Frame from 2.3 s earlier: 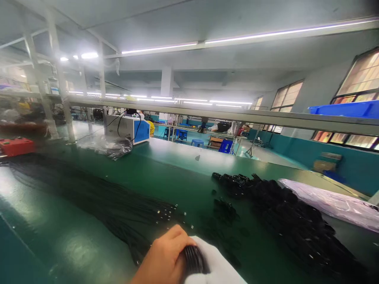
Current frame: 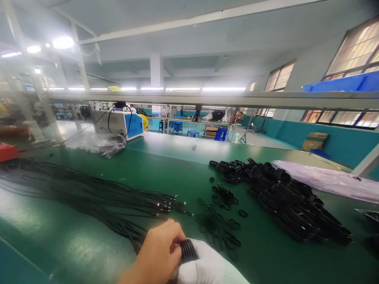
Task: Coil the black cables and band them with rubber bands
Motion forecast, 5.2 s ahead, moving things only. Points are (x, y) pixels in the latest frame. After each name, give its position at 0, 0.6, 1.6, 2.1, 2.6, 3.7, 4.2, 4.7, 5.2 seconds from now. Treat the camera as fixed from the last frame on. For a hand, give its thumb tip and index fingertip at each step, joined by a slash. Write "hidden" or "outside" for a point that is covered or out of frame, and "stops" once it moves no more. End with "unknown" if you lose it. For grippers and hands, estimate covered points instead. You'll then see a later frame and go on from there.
black cable: (188, 252) (233, 220) (212, 234) (201, 240) (204, 238) (201, 239) (195, 237) (193, 240) (197, 238)
left hand: (176, 246)/(183, 249) (199, 234)/(203, 234) unknown
right hand: (180, 280)/(178, 267) (227, 211)/(220, 205) unknown

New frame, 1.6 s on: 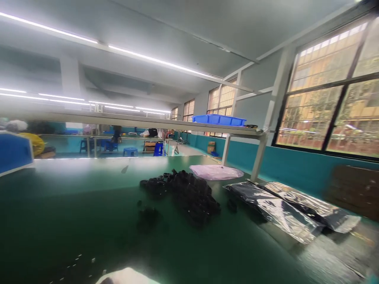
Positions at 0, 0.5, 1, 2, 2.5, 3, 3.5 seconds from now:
black cable: (112, 283) outside outside outside outside outside outside

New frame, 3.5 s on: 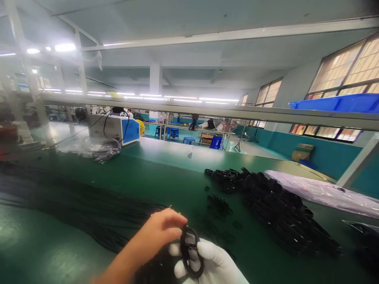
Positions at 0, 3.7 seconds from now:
black cable: (191, 252) (202, 226)
left hand: (179, 237)/(187, 225) (177, 229)/(179, 213)
right hand: (200, 248)/(179, 240) (201, 224)/(192, 218)

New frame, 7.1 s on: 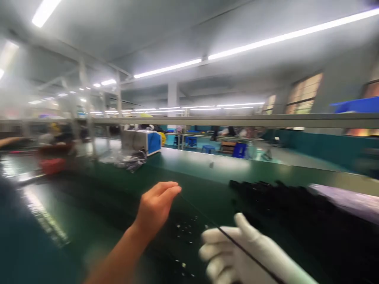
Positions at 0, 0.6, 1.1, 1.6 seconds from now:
black cable: (222, 231) (238, 283) (313, 274) outside
left hand: (173, 191)/(180, 189) (234, 260)/(239, 279) unknown
right hand: (227, 235)/(203, 256) outside (299, 243)/(284, 250) (251, 277)/(223, 283)

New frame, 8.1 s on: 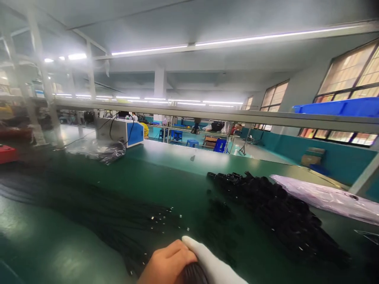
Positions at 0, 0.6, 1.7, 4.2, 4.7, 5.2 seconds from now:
black cable: (194, 274) (196, 273) (196, 270) (192, 258) (199, 258) (208, 257)
left hand: (191, 262)/(200, 270) (183, 257)/(191, 242) (174, 254)/(176, 251) (193, 279)/(200, 249) (184, 267)/(190, 276) (190, 244)/(198, 227)

